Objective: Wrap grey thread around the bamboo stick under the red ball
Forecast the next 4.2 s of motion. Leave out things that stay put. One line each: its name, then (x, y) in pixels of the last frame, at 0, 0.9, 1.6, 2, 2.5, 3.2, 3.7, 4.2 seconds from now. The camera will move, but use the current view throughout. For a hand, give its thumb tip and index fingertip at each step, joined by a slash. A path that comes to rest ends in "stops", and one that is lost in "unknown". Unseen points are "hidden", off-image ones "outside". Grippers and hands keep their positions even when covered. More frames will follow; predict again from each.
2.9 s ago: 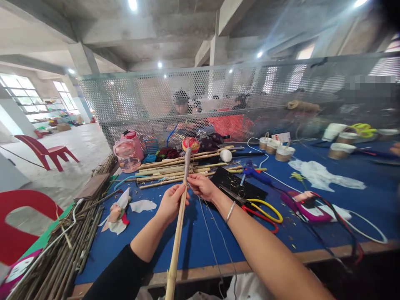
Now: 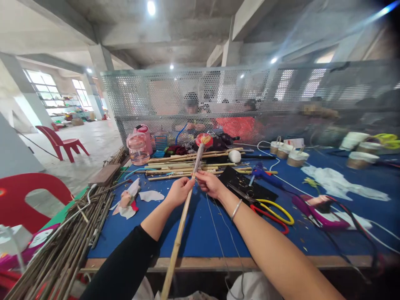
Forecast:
left hand: (196, 180)/(190, 189) (201, 184)/(194, 186) (197, 178)/(194, 181) (197, 178)/(193, 176) (196, 179)/(194, 172) (197, 177)/(196, 183) (196, 177)/(198, 185) (199, 180)/(196, 188)

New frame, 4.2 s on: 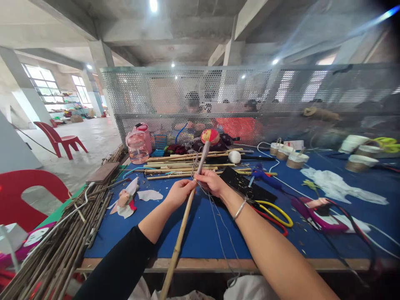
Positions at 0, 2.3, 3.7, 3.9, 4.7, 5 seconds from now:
bamboo stick with red and yellow ball: (191, 198) (170, 190) (184, 189) (189, 188) (190, 194) (193, 192)
grey thread: (212, 203) (197, 188) (207, 199) stops
left hand: (199, 181)/(196, 188) (180, 168)/(176, 170) (196, 176)/(192, 176) (197, 175)/(194, 177) (198, 179)/(193, 182) (198, 177)/(199, 184)
right hand: (194, 176)/(197, 178) (291, 280)/(280, 256) (192, 173)/(196, 177) (194, 172)/(193, 174) (193, 175)/(194, 177) (197, 173)/(196, 174)

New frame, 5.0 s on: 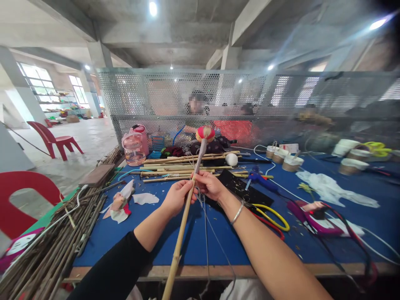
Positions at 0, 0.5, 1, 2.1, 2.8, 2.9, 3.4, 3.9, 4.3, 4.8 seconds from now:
left hand: (195, 181)/(195, 188) (195, 182)/(196, 189) (197, 186)/(192, 193) (196, 190)/(188, 195) (196, 191)/(194, 193) (196, 188)/(192, 191) (195, 190)/(188, 198) (196, 189)/(194, 195) (194, 186)/(195, 191) (194, 187)/(196, 192)
right hand: (193, 176)/(193, 178) (192, 177)/(193, 179) (191, 178)/(194, 180) (187, 179)/(189, 179) (190, 180)/(191, 180) (189, 180)/(191, 180) (187, 182)/(190, 184) (191, 181)/(193, 182) (194, 181)/(195, 179) (196, 179)/(195, 178)

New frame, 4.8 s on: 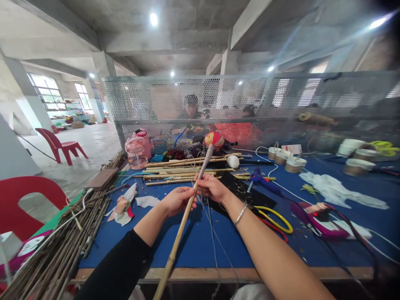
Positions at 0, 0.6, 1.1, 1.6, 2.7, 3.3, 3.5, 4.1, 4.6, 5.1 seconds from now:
left hand: (196, 189)/(198, 194) (198, 193)/(195, 196) (198, 192)/(194, 194) (199, 196)/(193, 196) (199, 198)/(191, 197) (198, 197)/(195, 198) (199, 198)/(196, 200) (199, 196)/(194, 198) stops
right hand: (197, 181)/(197, 180) (192, 183)/(196, 185) (194, 183)/(197, 183) (193, 182)/(196, 184) (192, 183)/(196, 183) (195, 180)/(196, 180) (193, 183)/(196, 183) (191, 185)/(195, 184) stops

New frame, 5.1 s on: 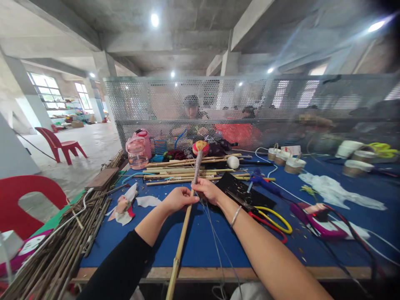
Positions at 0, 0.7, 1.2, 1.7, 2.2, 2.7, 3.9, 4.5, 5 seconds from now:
bamboo stick with red and yellow ball: (189, 205) (191, 204) (191, 204) (187, 208) (184, 206) (176, 199) (178, 203) (188, 198) (191, 201)
left hand: (200, 199)/(191, 199) (197, 193)/(195, 195) (199, 199)/(191, 198) (199, 198)/(191, 198) (199, 192)/(193, 189) (188, 181)/(186, 182) (189, 188)/(190, 189) (193, 181)/(195, 188) (196, 184)/(198, 192)

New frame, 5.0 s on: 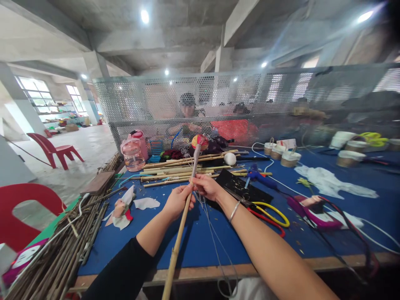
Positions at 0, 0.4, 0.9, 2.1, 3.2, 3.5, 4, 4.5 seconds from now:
bamboo stick with red and yellow ball: (188, 201) (182, 202) (176, 198) (183, 198) (185, 200) (185, 199) (185, 196) (183, 196)
grey thread: (205, 207) (203, 207) (196, 193) (198, 197) (198, 200) (199, 200) (200, 195) (197, 199)
blue hot glue gun: (258, 175) (258, 175) (258, 175) (225, 182) (221, 184) (224, 179) (260, 170) (255, 175)
left hand: (193, 184)/(195, 191) (194, 186)/(192, 183) (186, 181)/(184, 178) (192, 187)/(192, 180) (195, 188)/(196, 183) (195, 188)/(196, 183) (194, 187)/(195, 182) (191, 187)/(191, 180)
right hand: (190, 179)/(192, 183) (186, 180)/(188, 185) (219, 180)/(217, 173) (227, 191)/(228, 203) (223, 191)/(223, 200) (226, 188)/(222, 190) (267, 176)/(259, 168) (198, 180)/(195, 173)

